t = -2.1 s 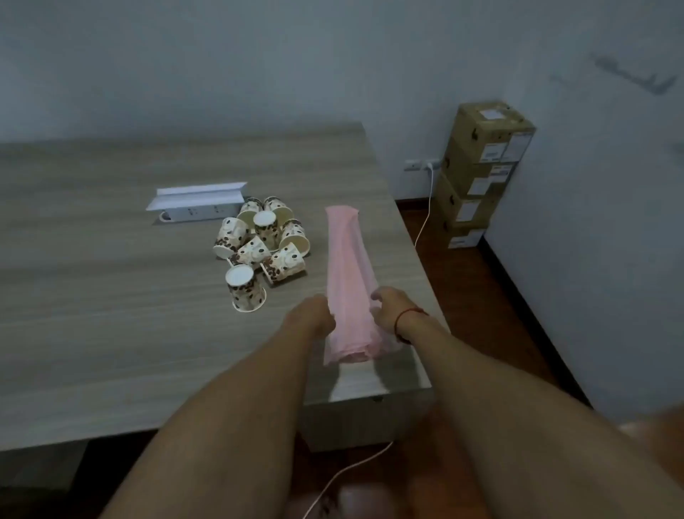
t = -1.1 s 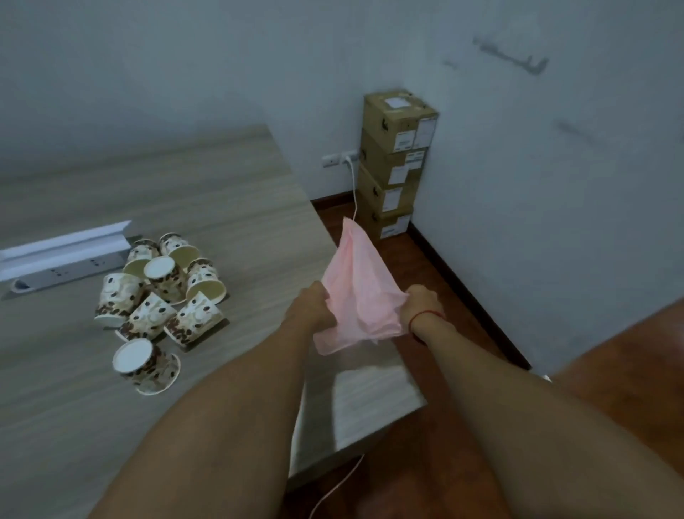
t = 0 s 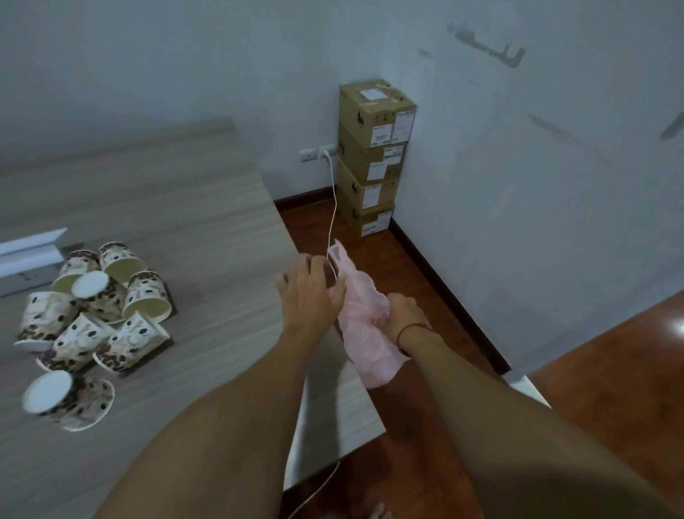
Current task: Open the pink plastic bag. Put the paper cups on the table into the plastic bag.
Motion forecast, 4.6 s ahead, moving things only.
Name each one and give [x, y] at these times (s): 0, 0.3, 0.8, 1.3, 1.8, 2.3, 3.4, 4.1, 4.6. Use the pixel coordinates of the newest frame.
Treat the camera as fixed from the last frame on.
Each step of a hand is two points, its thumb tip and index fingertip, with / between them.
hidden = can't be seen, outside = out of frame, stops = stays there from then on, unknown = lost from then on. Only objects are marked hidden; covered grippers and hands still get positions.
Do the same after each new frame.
pink plastic bag: [364, 319] [365, 325] [354, 328] [346, 322] [342, 353] [298, 329] [246, 339] [247, 343] [210, 353]
patterned paper cup: [131, 342] [131, 342] [131, 342] [131, 342] [131, 342] [131, 342] [142, 336] [176, 318] hidden
patterned paper cup: [69, 399] [69, 399] [69, 399] [69, 399] [69, 399] [69, 399] [69, 399] [69, 399] [57, 390]
left hand: [340, 275]/[324, 265] [355, 299]/[331, 306] [301, 337]/[300, 328] [351, 388]/[360, 346] [317, 398]/[315, 338] [289, 350]/[257, 273] [142, 358]/[121, 324] [171, 322]/[149, 317] [102, 345]/[101, 338]
right hand: [374, 312]/[382, 315] [363, 329]/[371, 323] [381, 311]/[384, 320] [399, 310]/[396, 320] [398, 297]/[396, 308] [318, 263]/[346, 276] [226, 280]/[238, 297] [247, 281]/[266, 292] [196, 287]/[219, 298]

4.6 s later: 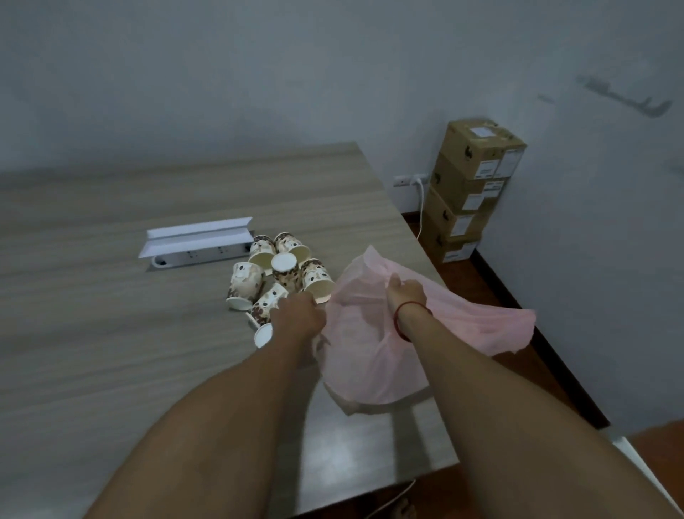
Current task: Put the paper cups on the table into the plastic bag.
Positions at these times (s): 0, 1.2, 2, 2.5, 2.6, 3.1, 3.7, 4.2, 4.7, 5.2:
pink plastic bag: [395, 332] [393, 316] [373, 331] [393, 328] [389, 319] [372, 319] [377, 322] [394, 322] [380, 314] [358, 309]
patterned paper cup: [267, 304] [267, 304] [282, 305] [363, 308] [381, 301] hidden hidden hidden hidden hidden
patterned paper cup: [316, 280] [316, 280] [316, 280] [316, 280] [316, 280] [323, 265] [337, 272] [350, 280] hidden hidden
left hand: [320, 308]/[310, 304] [350, 286]/[346, 300] [297, 314]/[264, 297] [367, 303]/[336, 296] [386, 297]/[363, 296] [326, 262]/[327, 266] [340, 262]/[316, 267] [358, 283]/[332, 276] [346, 290]/[355, 300] [298, 263]/[284, 245]
right hand: [397, 273]/[401, 287] [399, 247]/[398, 259] [370, 278]/[372, 292] [410, 261]/[409, 272] [414, 258]/[411, 268] [389, 251]/[389, 263] [387, 257]/[388, 270] [399, 255]/[398, 266] [382, 238]/[377, 252] [342, 243]/[342, 260]

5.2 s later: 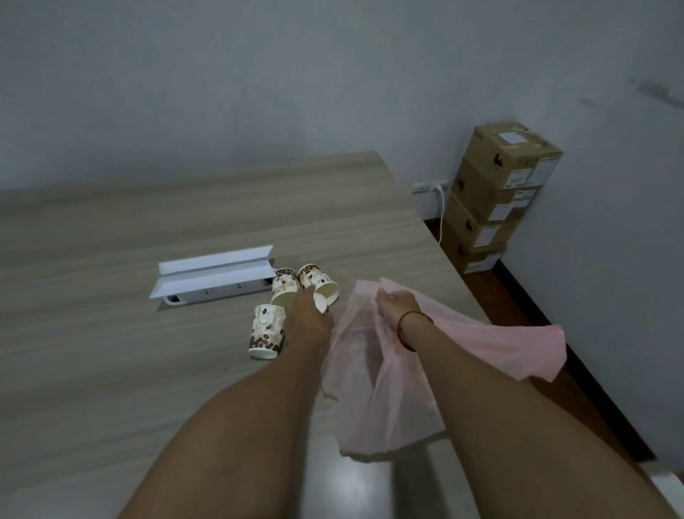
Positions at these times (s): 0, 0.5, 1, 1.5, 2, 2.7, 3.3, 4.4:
pink plastic bag: [401, 366] [401, 363] [433, 378] [431, 372] [401, 358] [415, 370] [439, 363] [408, 360]
patterned paper cup: [318, 307] [327, 315] [391, 335] [384, 354] [384, 354] [384, 354] hidden hidden
patterned paper cup: [267, 331] [267, 331] [267, 331] [267, 331] [261, 333] [349, 312] [370, 344] [368, 344]
left hand: [329, 311]/[312, 288] [334, 298]/[308, 291] [384, 322]/[366, 327] [361, 324]/[363, 341] [296, 318]/[271, 298] [363, 319]/[332, 317] [410, 331]/[419, 350] [298, 286]/[272, 299]
right hand: [380, 288]/[378, 304] [383, 289]/[381, 305] [432, 297]/[421, 306] [430, 287]/[423, 297] [377, 294]/[374, 311] [406, 288]/[401, 300] [451, 284]/[438, 292] [387, 290]/[384, 305]

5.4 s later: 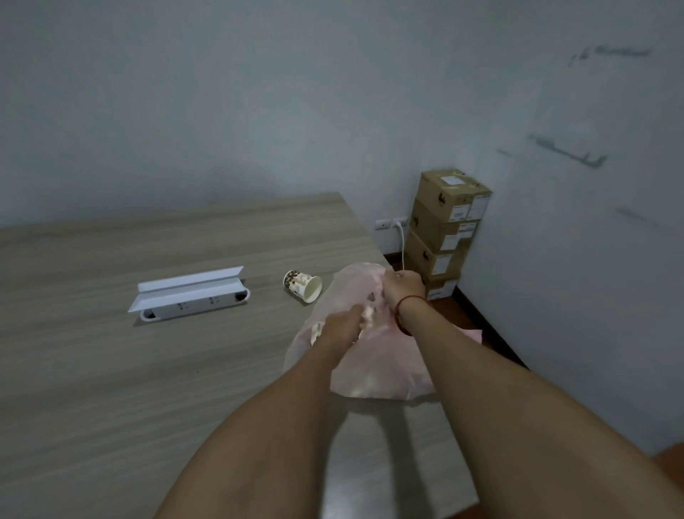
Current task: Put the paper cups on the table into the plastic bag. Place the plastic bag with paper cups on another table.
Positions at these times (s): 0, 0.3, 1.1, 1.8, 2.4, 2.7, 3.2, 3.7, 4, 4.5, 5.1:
pink plastic bag: [372, 340] [365, 337] [363, 350] [370, 339] [373, 333] [361, 347] [354, 341] [393, 311] [444, 307] outside hidden
patterned paper cup: [318, 333] [318, 333] [318, 333] [318, 333] [318, 333] [318, 333] [328, 319] [394, 273] hidden hidden hidden
patterned paper cup: [302, 286] [302, 286] [303, 284] [331, 283] [351, 316] hidden hidden hidden hidden hidden hidden
left hand: [359, 304]/[367, 323] [315, 294]/[319, 306] [313, 274]/[290, 292] [338, 286]/[316, 287] [349, 307]/[349, 315] [311, 330]/[293, 332] [301, 324]/[299, 332] [347, 235]/[350, 252] [420, 208]/[422, 225] outside unknown
right hand: [391, 268]/[381, 279] [374, 265]/[367, 275] [348, 286]/[348, 300] [382, 270]/[376, 278] [384, 256]/[378, 264] [364, 274]/[363, 285] [358, 273]/[355, 286] [437, 248]/[432, 259] [515, 231]/[502, 241] outside unknown

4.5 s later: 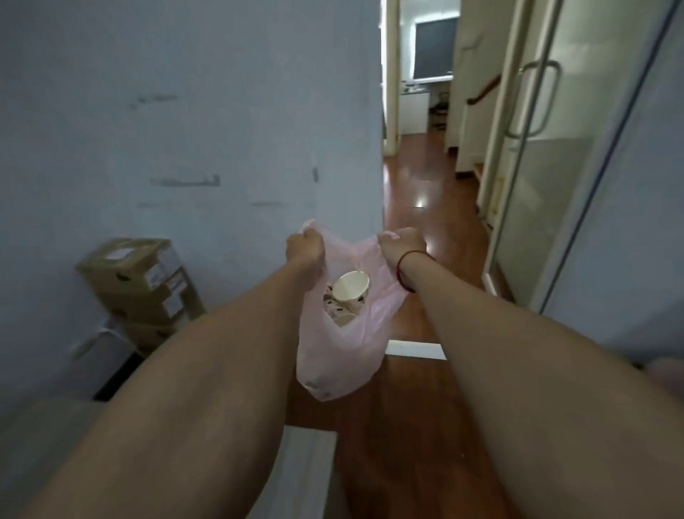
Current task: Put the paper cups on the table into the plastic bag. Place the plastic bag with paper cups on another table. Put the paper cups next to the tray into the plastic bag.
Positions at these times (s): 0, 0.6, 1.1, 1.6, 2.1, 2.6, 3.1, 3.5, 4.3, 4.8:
pink plastic bag: [344, 316] outside outside hidden hidden hidden hidden hidden hidden hidden
left hand: [307, 231]/[317, 247] outside outside unknown
right hand: [386, 236]/[380, 247] outside outside unknown

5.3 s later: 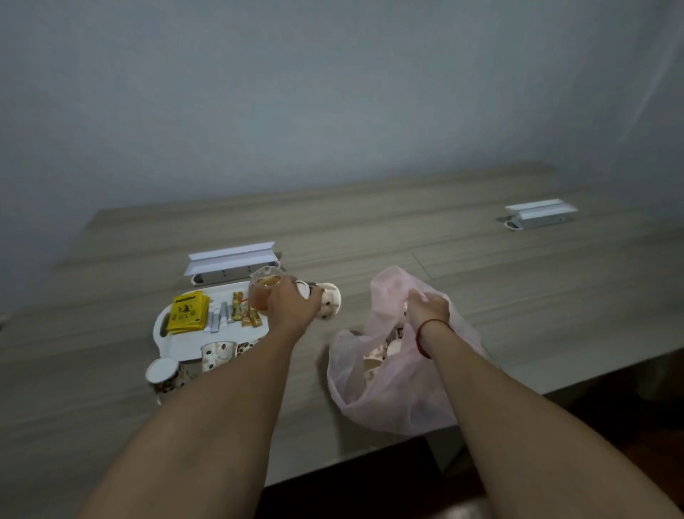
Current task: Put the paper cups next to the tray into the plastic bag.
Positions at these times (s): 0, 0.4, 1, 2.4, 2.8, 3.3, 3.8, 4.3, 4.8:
pink plastic bag: [401, 358] [412, 372] [354, 374] [354, 371] [339, 367] [332, 362] [334, 358] [344, 365] [329, 368]
patterned paper cup: [320, 299] [394, 329] hidden hidden hidden hidden hidden hidden hidden
patterned paper cup: [247, 349] [247, 349] [247, 349] [304, 320] hidden hidden hidden hidden hidden
patterned paper cup: [217, 356] [217, 356] [217, 356] [217, 356] [217, 356] [226, 342] [236, 328] [317, 335] [275, 340]
left hand: [317, 286]/[298, 283] [389, 321]/[364, 313] [277, 337]/[282, 339] [317, 310]/[287, 291] [300, 323]/[301, 325] [237, 342]/[210, 334] [248, 317]/[214, 312] [321, 313]/[303, 312] [227, 331]/[216, 327]
right hand: [415, 292]/[406, 302] [448, 294]/[436, 305] [353, 299]/[347, 310] [368, 291]/[358, 306] [355, 286]/[348, 298] [318, 299]/[319, 309] [323, 299]/[322, 310] [355, 281]/[349, 292] [311, 295]/[308, 306]

